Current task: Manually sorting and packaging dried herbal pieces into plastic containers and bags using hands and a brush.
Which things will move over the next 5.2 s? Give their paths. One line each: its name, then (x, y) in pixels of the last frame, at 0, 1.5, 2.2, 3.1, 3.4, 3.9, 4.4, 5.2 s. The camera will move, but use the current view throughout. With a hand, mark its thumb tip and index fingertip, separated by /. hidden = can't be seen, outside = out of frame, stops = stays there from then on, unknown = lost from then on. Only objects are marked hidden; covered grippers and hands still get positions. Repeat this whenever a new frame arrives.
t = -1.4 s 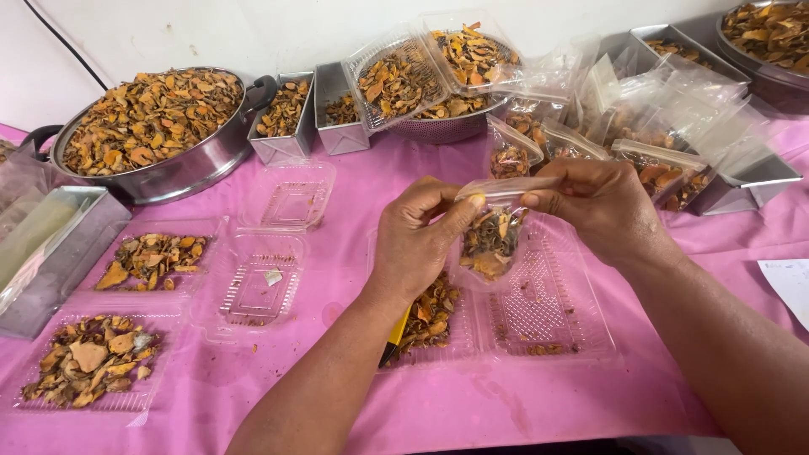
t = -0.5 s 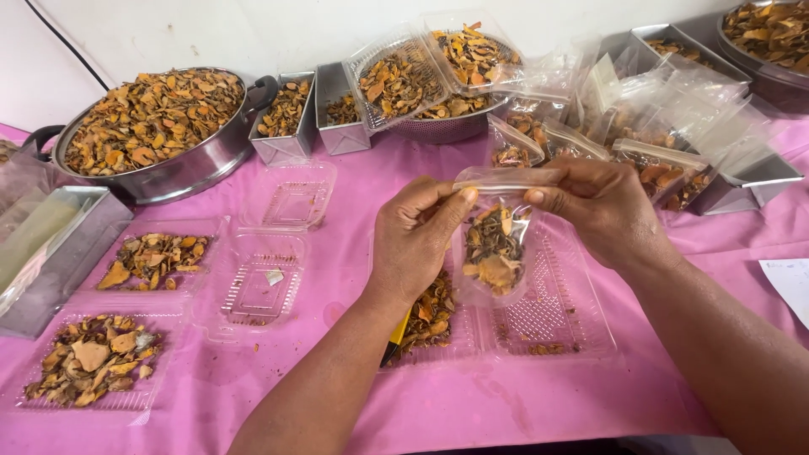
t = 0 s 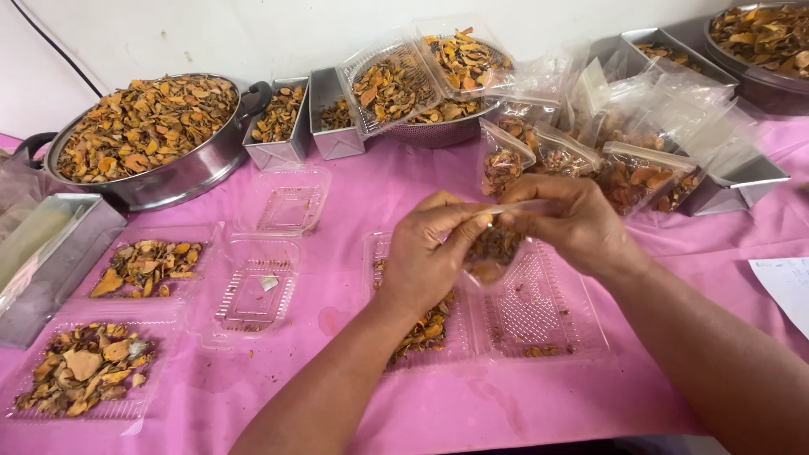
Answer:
small zip bag of dried herbs: (493, 244) (531, 149) (508, 138) (503, 165) stops
yellow-handled brush: (392, 320) (392, 320) (392, 320) (438, 303) (488, 304) (526, 242) (477, 277) (500, 260)
open clear clamshell container with herb pieces: (480, 300) (480, 300) (480, 300) (480, 300) (480, 300) (522, 299) (525, 300) (532, 302)
left hand: (484, 216)/(493, 208) (461, 214)/(460, 188) (427, 204)/(426, 190) (378, 252)/(387, 249) (424, 259)/(422, 256) (436, 268)/(446, 250) stops
right hand: (496, 219)/(496, 217) (590, 128)/(583, 131) (476, 173)/(478, 130) (489, 309)/(459, 301) (518, 302)/(491, 305) (542, 261)/(539, 243) (514, 293)/(493, 278) (531, 274)/(513, 258)

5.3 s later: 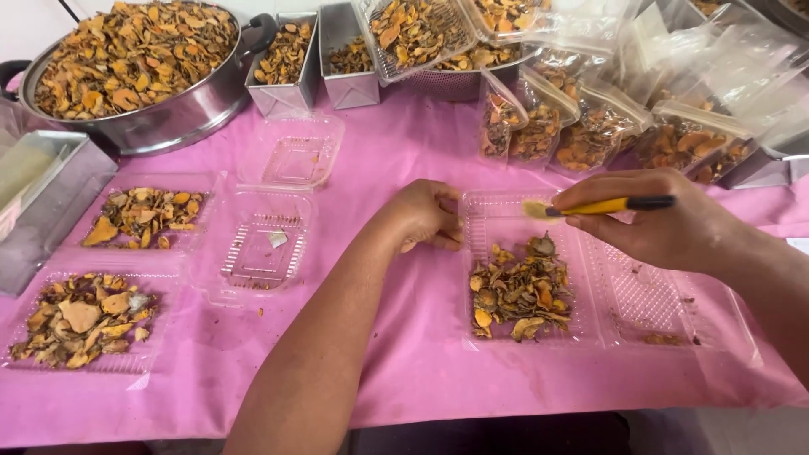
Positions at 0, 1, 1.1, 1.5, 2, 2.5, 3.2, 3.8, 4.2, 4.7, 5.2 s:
yellow-handled brush: (598, 206) (565, 227) (570, 250) (517, 239) (561, 249) (690, 165) (681, 203) (683, 174) (659, 180) (656, 188) (656, 191)
small brown dried herb piece: hidden hidden hidden hidden hidden hidden (503, 209) (509, 197) (479, 204) stops
left hand: (463, 232)/(469, 208) (459, 228)/(466, 203) (455, 228)/(470, 207) (456, 229)/(450, 193) (450, 227)/(466, 202) (485, 231)/(491, 226) (499, 219)/(505, 215) (491, 194)/(493, 199) (468, 196)/(472, 198) (462, 288)/(483, 303) (439, 294)/(455, 301)
right hand: (574, 229)/(554, 212) (551, 242)/(538, 232) (558, 263)/(541, 253) (503, 251)/(485, 243) (545, 270)/(522, 259) (647, 181)/(634, 163) (610, 229)/(594, 209) (616, 188)/(605, 170) (600, 192)/(592, 175) (598, 204)/(591, 188) (596, 207)/(590, 192)

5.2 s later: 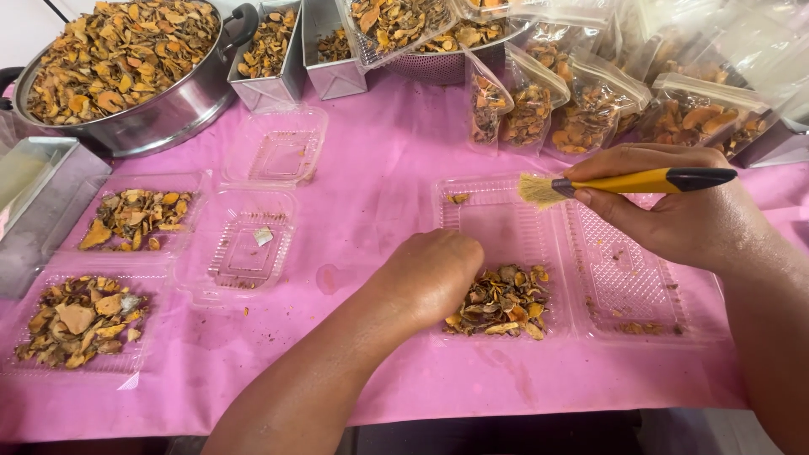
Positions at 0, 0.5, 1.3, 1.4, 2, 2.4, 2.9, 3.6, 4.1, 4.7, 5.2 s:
yellow-handled brush: (627, 183) (629, 183) (628, 219) (645, 189) (652, 155) (642, 161) (637, 168) (633, 169) (614, 235) (651, 153) (650, 152)
orange-brown dried herb piece: hidden (479, 267) (494, 204) (505, 192) (473, 174) (472, 204) (457, 214) stops
dark dried herb piece: hidden hidden hidden hidden hidden hidden hidden (492, 290) (499, 201) (518, 194) (487, 214)
left hand: (421, 291)/(437, 298) (429, 276)/(446, 274) (485, 212)/(493, 213) (492, 194)/(494, 193) (461, 191)/(468, 181) (446, 216)/(458, 213) (477, 283)/(487, 295) (478, 288)/(483, 288) (483, 208)/(489, 170) (509, 199)/(515, 171) (456, 215)/(466, 214)
right hand: (581, 197)/(574, 180) (585, 197)/(576, 178) (579, 236)/(563, 223) (603, 208)/(591, 197) (601, 174)/(590, 165) (593, 177)/(584, 171) (590, 186)/(579, 178) (585, 186)/(576, 178) (567, 244)/(553, 234) (623, 172)/(612, 163) (601, 163)/(600, 152)

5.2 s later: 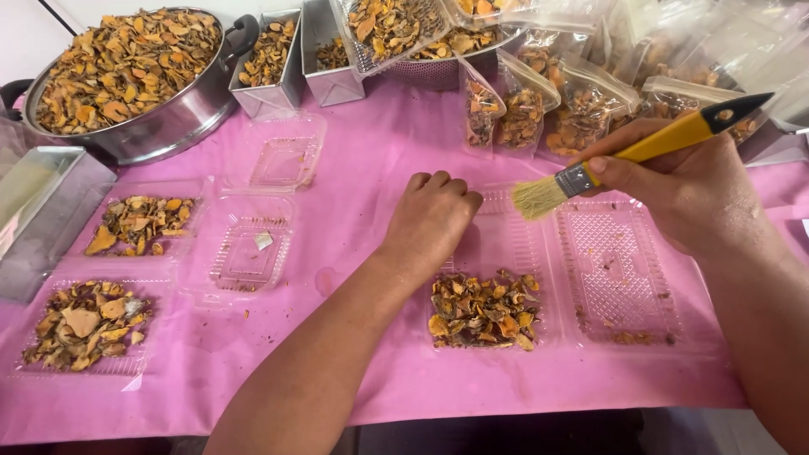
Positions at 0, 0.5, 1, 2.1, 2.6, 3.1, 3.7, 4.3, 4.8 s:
yellow-handled brush: (641, 152) (647, 148) (650, 147) (631, 160) (640, 162) (608, 171) (664, 159) (689, 192) (661, 280)
dark dried herb piece: (484, 214) (465, 227) (465, 227) (465, 227) (465, 227) (465, 227) (465, 227) hidden hidden
small orange dried herb piece: hidden hidden hidden (477, 197) (487, 193) (471, 204) (451, 216) (451, 216) hidden
orange dried herb slice: hidden hidden hidden hidden hidden hidden hidden (487, 269) (480, 225)
left hand: (455, 217)/(464, 215) (481, 278)/(488, 288) (460, 313)/(474, 318) (476, 199)/(472, 186) (482, 202)/(481, 189) (462, 230)/(465, 215) (495, 309)/(470, 306) (478, 274)/(489, 275) (477, 245)/(480, 231)
right hand: (594, 163)/(593, 152) (596, 159)/(591, 148) (598, 158)/(593, 150) (573, 179)/(559, 143) (593, 179)/(584, 158) (565, 189)/(553, 171) (614, 163)/(609, 149) (620, 204)/(612, 180) (602, 282)/(585, 256)

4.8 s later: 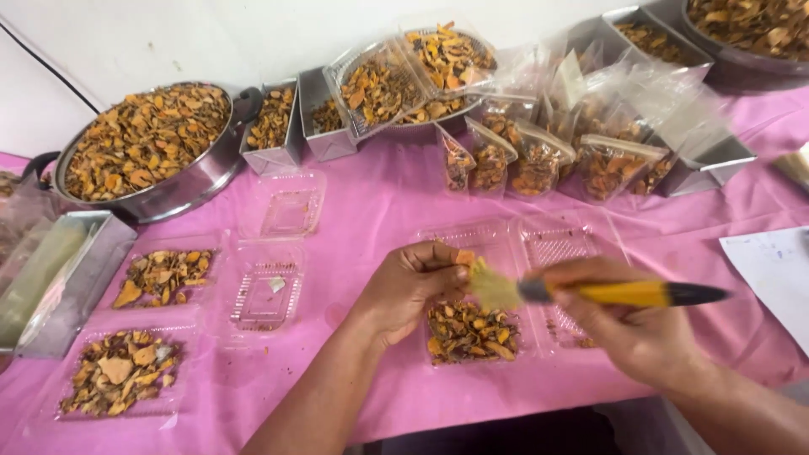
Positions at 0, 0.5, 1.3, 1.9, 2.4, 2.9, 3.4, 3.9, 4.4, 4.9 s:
yellow-handled brush: (599, 293) (570, 245) (616, 259) (636, 291) (637, 293) (631, 293) (616, 283) (623, 290) (625, 298) (638, 300)
orange dried herb slice: hidden hidden hidden hidden hidden hidden (486, 284) (455, 247) stops
left hand: (464, 275)/(466, 263) (449, 290)/(455, 294) (441, 253)/(447, 258) (462, 350)/(470, 356) (479, 363)/(484, 369) (483, 306)/(492, 309) (482, 296)/(483, 288) (451, 247)/(457, 238) (463, 314)/(464, 319) (450, 321)/(468, 331)
right hand: (559, 298)/(545, 279) (531, 260)/(525, 242) (573, 264)/(568, 245) (601, 290)/(595, 269) (596, 292)/(590, 272) (597, 291)/(595, 269) (580, 281)/(574, 263) (582, 285)/(578, 273) (585, 293)/(579, 279) (596, 294)/(591, 280)

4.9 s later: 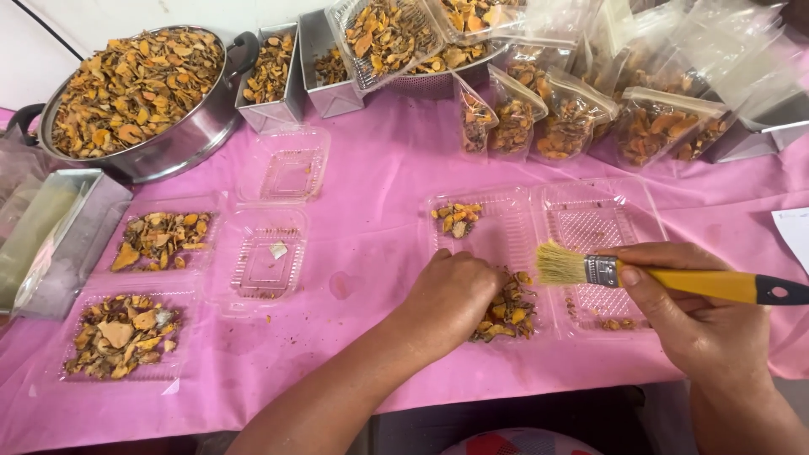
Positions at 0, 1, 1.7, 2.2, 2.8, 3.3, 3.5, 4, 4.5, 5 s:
yellow-handled brush: (676, 279) (606, 281) (678, 273) (663, 270) (612, 180) (604, 193) (605, 187) (601, 233) (604, 219) (613, 168)
small orange dried herb piece: hidden (485, 258) (476, 209) hidden hidden hidden hidden hidden hidden hidden
thin dried herb piece: hidden hidden hidden hidden hidden hidden (495, 263) (483, 243) (477, 209) (468, 199)
left hand: (460, 294)/(479, 305) (481, 270)/(486, 257) (439, 226)/(456, 227) (470, 290)/(488, 300) (471, 293)/(478, 296) (488, 298)/(507, 302) (492, 260)/(506, 263) (481, 251)/(494, 219) (484, 231)/(485, 200) (459, 207)/(468, 186)
right hand: (627, 271)/(622, 255) (570, 284)/(559, 269) (635, 266)/(629, 254) (628, 263)/(628, 250) (563, 196)/(556, 177) (567, 200)/(550, 185) (560, 199)/(545, 185) (563, 244)/(545, 230) (570, 226)/(560, 208) (568, 178)/(560, 165)

